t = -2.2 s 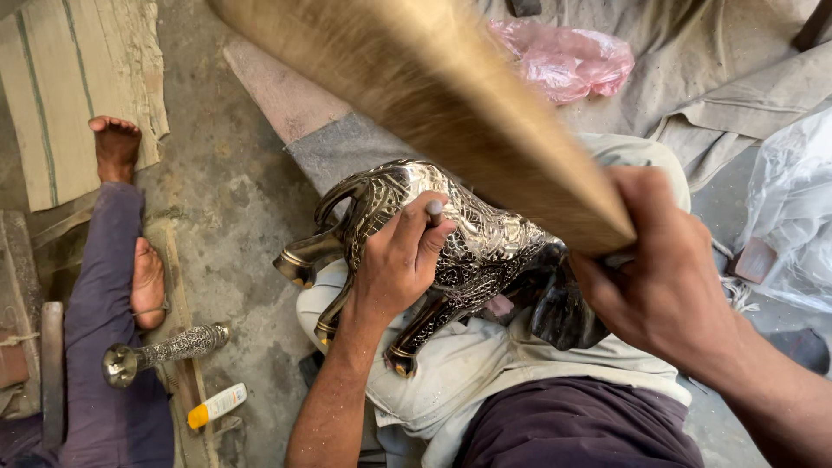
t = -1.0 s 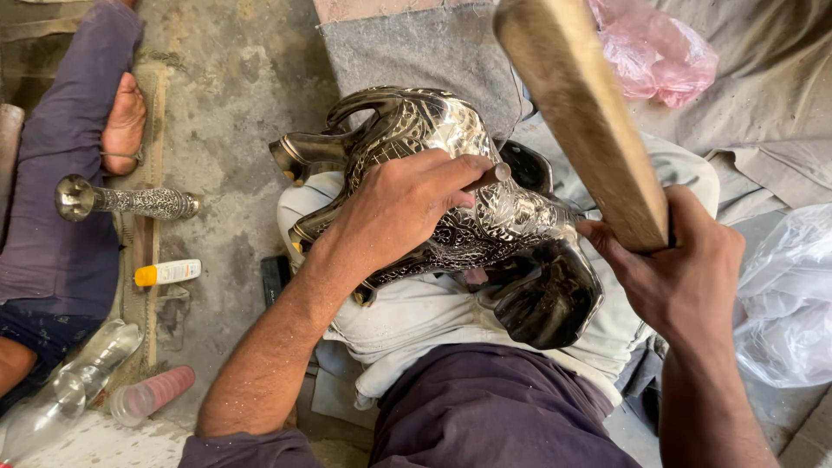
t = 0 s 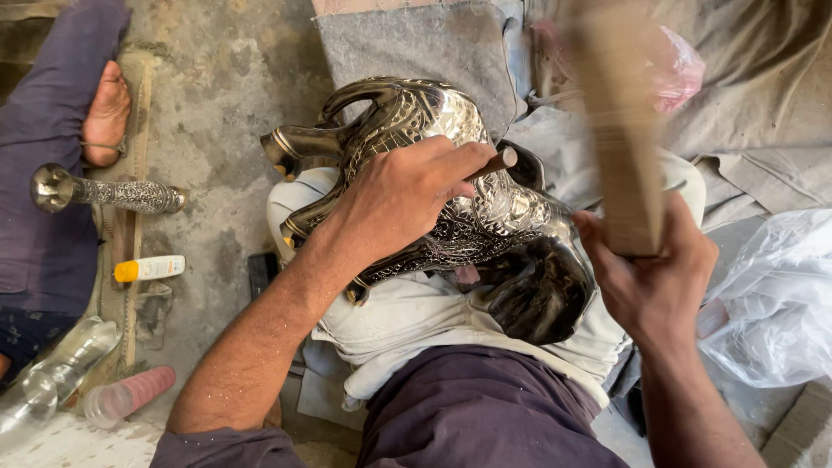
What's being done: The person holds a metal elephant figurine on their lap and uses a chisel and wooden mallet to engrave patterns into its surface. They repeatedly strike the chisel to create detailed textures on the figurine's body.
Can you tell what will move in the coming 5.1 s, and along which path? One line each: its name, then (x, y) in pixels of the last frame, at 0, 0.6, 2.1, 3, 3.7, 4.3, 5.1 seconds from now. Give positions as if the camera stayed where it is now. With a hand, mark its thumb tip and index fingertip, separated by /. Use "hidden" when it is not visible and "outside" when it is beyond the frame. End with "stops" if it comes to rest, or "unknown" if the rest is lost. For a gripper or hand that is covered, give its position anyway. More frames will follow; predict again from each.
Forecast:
small metal chisel: (493, 164) (500, 164) (503, 170) (500, 170) (519, 170) (355, 213) (347, 226)
wooden bar mallet: (627, 137) (733, 167) (652, 145) (567, 155) (730, 161) (710, 216) (716, 208)
left hand: (468, 186)/(487, 154) (473, 186)/(495, 153) (475, 192)/(499, 158) (468, 180)/(503, 159) (481, 177)/(512, 153) (389, 219)/(369, 204) (382, 224)/(355, 205)
right hand: (579, 220)/(615, 209) (590, 222)/(616, 214) (592, 230)/(628, 227) (590, 240)/(633, 238) (599, 246)/(635, 253) (650, 260)/(655, 275) (662, 242)/(666, 255)

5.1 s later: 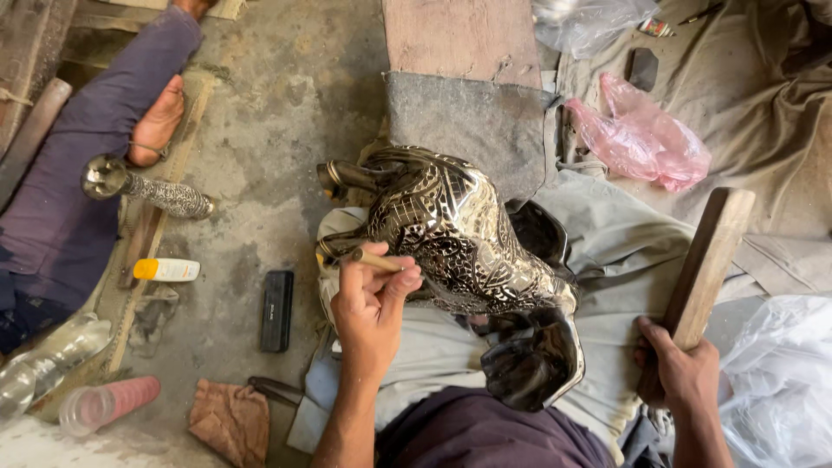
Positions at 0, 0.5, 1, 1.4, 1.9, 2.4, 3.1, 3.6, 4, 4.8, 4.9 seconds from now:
small metal chisel: (378, 261) (419, 245) (426, 238) (433, 238) (439, 235) (440, 233) (441, 224) (440, 224) (445, 228) (411, 232) (416, 233)
wooden bar mallet: (695, 292) (758, 266) (573, 207) (582, 211) (588, 197) (582, 196) (590, 183) (591, 173) (694, 150) (602, 172) (579, 146)
left hand: (413, 264)/(389, 243) (443, 247)/(429, 230) (445, 245)/(429, 231) (446, 243)/(433, 223) (452, 240)/(437, 220) (453, 240)/(439, 218) (453, 233)/(437, 215) (454, 232)/(437, 216) (457, 236)/(443, 216) (429, 229)/(418, 230) (434, 231)/(422, 230)
right hand: (647, 316)/(649, 329) (661, 309)/(704, 292) (620, 241)/(620, 192) (639, 235)/(624, 188) (641, 220)/(633, 183) (627, 207)/(616, 178) (629, 181)/(630, 151) (624, 187)/(627, 162) (631, 175)/(656, 178) (685, 172)/(675, 156) (633, 186)/(625, 166)

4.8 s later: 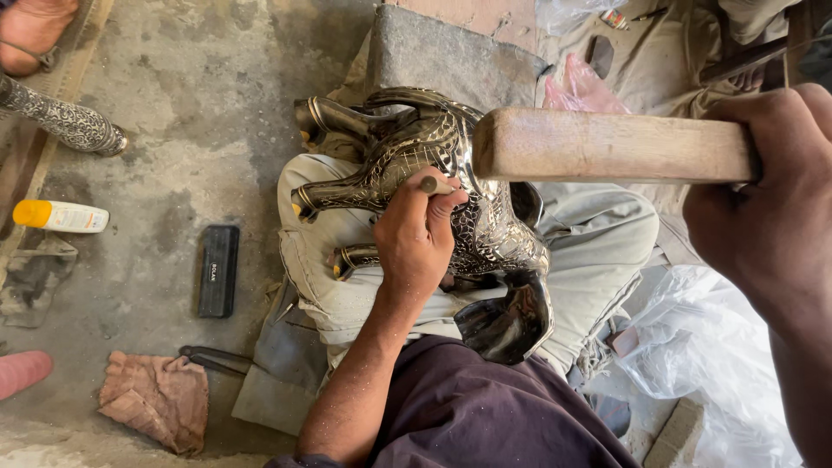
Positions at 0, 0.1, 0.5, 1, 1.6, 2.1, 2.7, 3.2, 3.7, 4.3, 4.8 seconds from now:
small metal chisel: (438, 187) (442, 188) (444, 185) (447, 180) (450, 176) (450, 177) (459, 174) (332, 211) (335, 270) (419, 217) (474, 191)
wooden bar mallet: (643, 147) (649, 119) (591, 138) (593, 134) (602, 131) (616, 103) (679, 65) (658, 185) (619, 304) (619, 312) (763, 206)
left hand: (460, 186)/(447, 185) (463, 188)/(450, 186) (457, 189)/(450, 182) (460, 188)/(445, 179) (459, 187)/(449, 169) (458, 186)/(450, 170) (462, 188)/(453, 167) (370, 210)/(356, 205) (368, 273)/(347, 266) (447, 227)/(426, 195) (507, 190)/(489, 174)
right hand: (716, 155)/(721, 139) (689, 160)/(696, 141) (665, 120)/(683, 96) (663, 124)/(667, 101) (674, 124)/(689, 97) (675, 132)/(677, 116) (652, 141)/(660, 121) (663, 228)/(685, 210) (585, 313)/(585, 316) (583, 322)/(585, 327) (644, 296)/(698, 261)

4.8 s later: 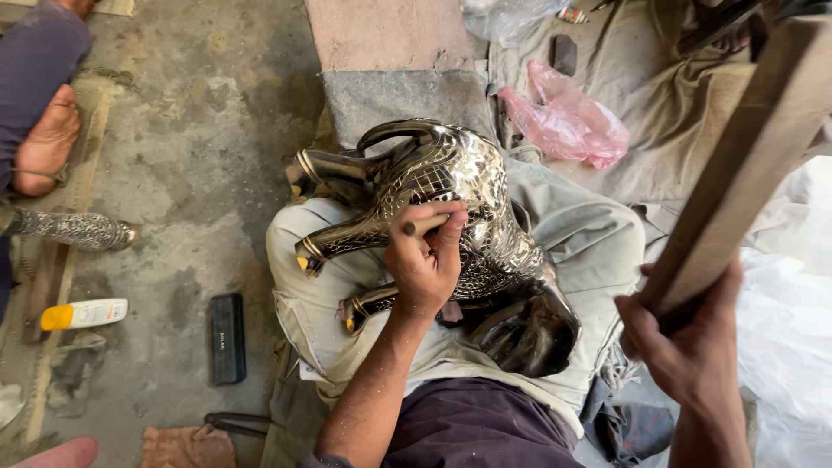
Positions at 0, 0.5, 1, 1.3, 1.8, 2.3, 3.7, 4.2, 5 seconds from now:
wooden bar mallet: (728, 189) (406, 297) (440, 255) (502, 220) (440, 254) (482, 227) (366, 299) (443, 236) (461, 228)
left hand: (459, 216)/(437, 206) (451, 215)/(442, 203) (455, 226)/(447, 203) (472, 224)/(464, 220) (471, 225)/(457, 214) (471, 225)/(452, 208) (460, 221)/(449, 205) stops
right hand: (621, 299)/(677, 254) (574, 226)/(576, 192) (574, 196)/(573, 190) (578, 191)/(572, 182) (579, 185)/(568, 174) (549, 192)/(550, 185) (549, 192)/(556, 177) (539, 186)/(551, 187) (552, 180)/(564, 188)

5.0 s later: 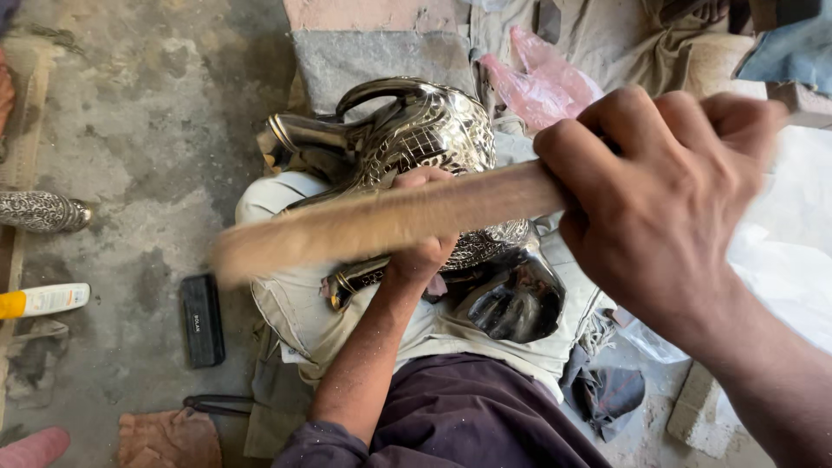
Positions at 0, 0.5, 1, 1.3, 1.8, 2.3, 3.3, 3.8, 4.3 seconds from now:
wooden bar mallet: (462, 205) (507, 212) (518, 170) (526, 190) (498, 201) (457, 193) (375, 165) (431, 185) (510, 170)
left hand: (451, 191)/(442, 180) (440, 199)/(426, 191) (437, 183)/(424, 178) (441, 197)/(435, 186) (449, 206)/(441, 194) (446, 211)/(433, 190) (437, 207)/(434, 195) (450, 206)/(439, 201) (438, 196)/(435, 192)
right hand: (556, 155)/(568, 163) (611, 178)/(616, 174) (601, 200)/(631, 140) (516, 162)/(519, 144) (530, 160)/(487, 125) (530, 152)/(479, 94) (484, 160)/(407, 83) (493, 130)/(439, 71) (522, 130)/(519, 130)

